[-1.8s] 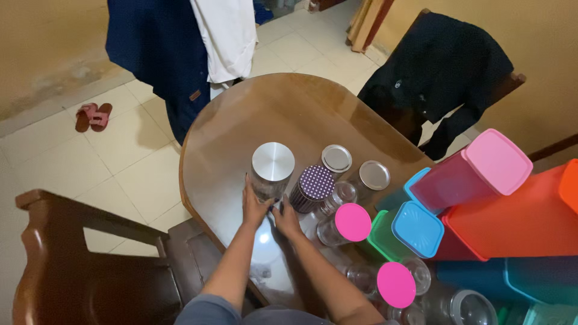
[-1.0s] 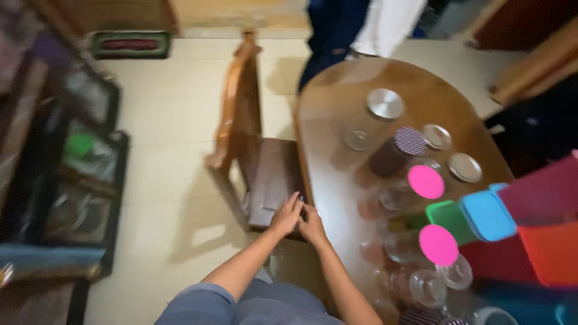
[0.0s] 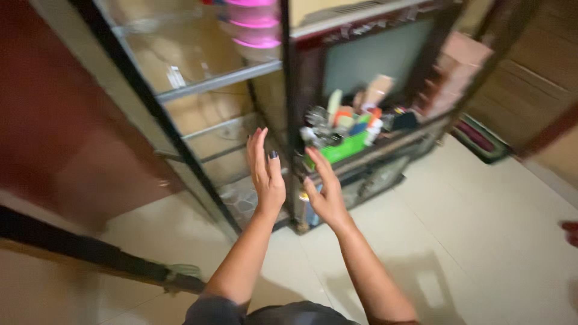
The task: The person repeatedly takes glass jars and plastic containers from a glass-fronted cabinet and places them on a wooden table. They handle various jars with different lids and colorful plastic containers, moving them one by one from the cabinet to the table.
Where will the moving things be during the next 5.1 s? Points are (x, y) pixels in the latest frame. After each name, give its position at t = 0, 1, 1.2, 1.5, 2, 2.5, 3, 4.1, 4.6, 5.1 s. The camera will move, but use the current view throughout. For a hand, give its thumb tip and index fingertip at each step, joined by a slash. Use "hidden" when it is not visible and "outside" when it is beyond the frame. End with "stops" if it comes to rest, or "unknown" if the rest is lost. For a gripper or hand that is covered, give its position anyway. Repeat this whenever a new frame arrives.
glass jar with steel lid: hidden outside outside outside outside outside (112, 0) (217, 6) (395, 70) outside
left hand: (273, 154)/(264, 131) outside outside outside (57, 1)/outside (63, 10)/outside (87, 16)/(77, 6) (246, 73)/(179, 29) (389, 132)/(351, 75) outside
right hand: (306, 181)/(308, 151) outside outside outside outside outside (119, 26)/outside (231, 87)/(254, 26) (364, 141)/(408, 102) outside

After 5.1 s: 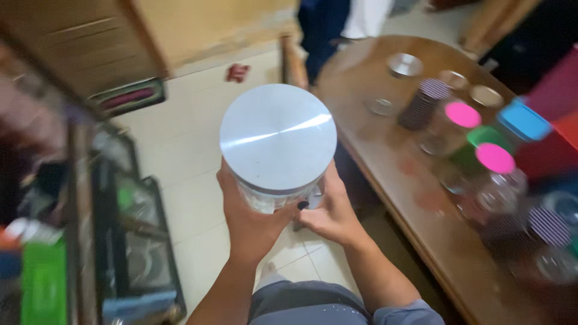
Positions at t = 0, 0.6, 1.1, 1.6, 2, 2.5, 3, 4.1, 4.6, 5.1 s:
glass jar with steel lid: (278, 153) (407, 131) (413, 138) (410, 130) (408, 126) (415, 114) stops
left hand: (303, 202)/(234, 149) (399, 158)/(388, 109) (410, 157)/(397, 124) (410, 146)/(393, 121) (407, 144)/(392, 117) (411, 137)/(389, 118) (379, 114)/(379, 97) outside unknown
right hand: (280, 210)/(309, 140) (387, 162)/(424, 136) (403, 160)/(429, 140) (402, 143)/(427, 126) (399, 141)/(426, 124) (405, 139)/(433, 131) (397, 117)/(411, 100) outside unknown

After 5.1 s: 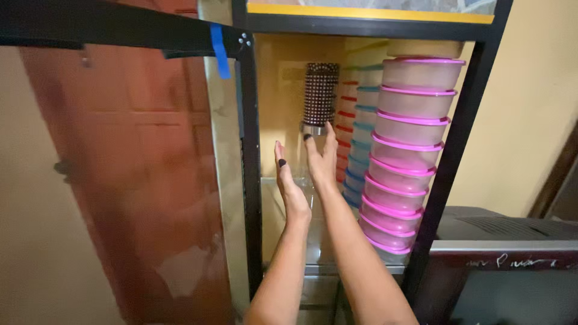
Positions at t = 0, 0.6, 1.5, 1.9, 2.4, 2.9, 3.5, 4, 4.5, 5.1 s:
purple polka-dot tin: (320, 94) (319, 85) (316, 76) (309, 81) (314, 101) (385, 194) outside hidden hidden hidden
left hand: (283, 162)/(278, 143) (277, 158)/(263, 145) (271, 154)/(262, 148) (274, 156)/(268, 150) (287, 153)/(280, 143) (338, 227)/(357, 220) outside unknown
right hand: (308, 139)/(330, 123) (307, 110)/(329, 105) (300, 91)/(315, 95) (297, 95)/(333, 77) (307, 125)/(345, 94) (368, 248)/(412, 204) unknown

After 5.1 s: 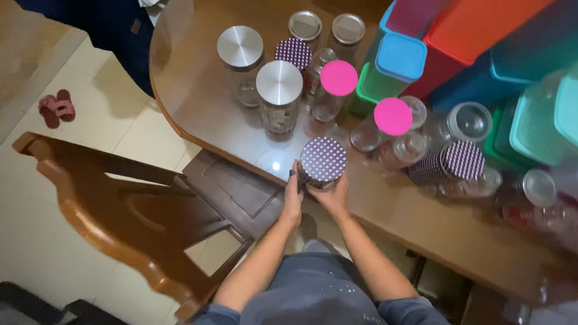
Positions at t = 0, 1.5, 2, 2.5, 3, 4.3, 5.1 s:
purple polka-dot tin: (321, 165) (297, 124) stops
left hand: (291, 175)/(295, 162) (287, 161)/(280, 149) (258, 259)/(268, 231) outside unknown
right hand: (307, 186)/(330, 161) (299, 160)/(324, 136) (272, 221)/(269, 217) outside outside unknown

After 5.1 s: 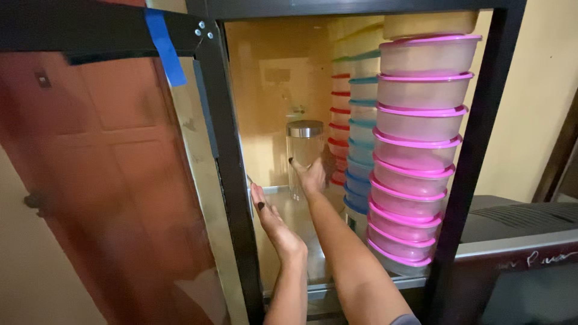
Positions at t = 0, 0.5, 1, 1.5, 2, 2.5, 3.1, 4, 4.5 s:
glass jar with steel lid: (306, 159) (310, 155) (312, 176) (323, 208) (360, 228) outside hidden hidden hidden
left hand: (261, 202)/(252, 185) (268, 206)/(259, 186) (290, 216)/(268, 198) (316, 218)/(292, 202) (377, 272)/(322, 221) outside/(474, 321) unknown
right hand: (292, 162)/(317, 151) (291, 164)/(317, 159) (298, 193)/(334, 166) (322, 236)/(350, 185) (352, 288)/(398, 213) outside unknown

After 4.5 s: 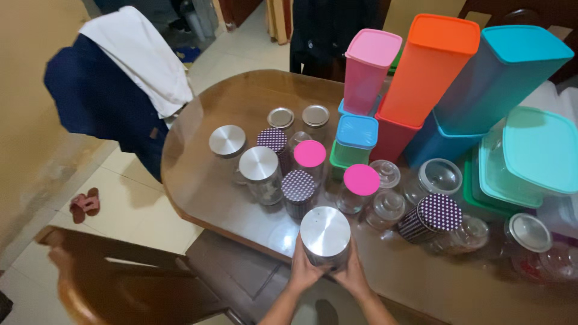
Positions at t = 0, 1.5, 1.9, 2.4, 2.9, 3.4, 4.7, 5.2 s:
glass jar with steel lid: (325, 240) (325, 194) (323, 193) (328, 194) hidden hidden hidden hidden
left hand: (335, 266)/(307, 226) (327, 217)/(285, 196) (325, 219)/(289, 200) (305, 242)/(280, 223) outside unknown
right hand: (323, 266)/(348, 228) (323, 220)/(339, 202) (323, 223)/(339, 206) (301, 226)/(299, 221) outside unknown

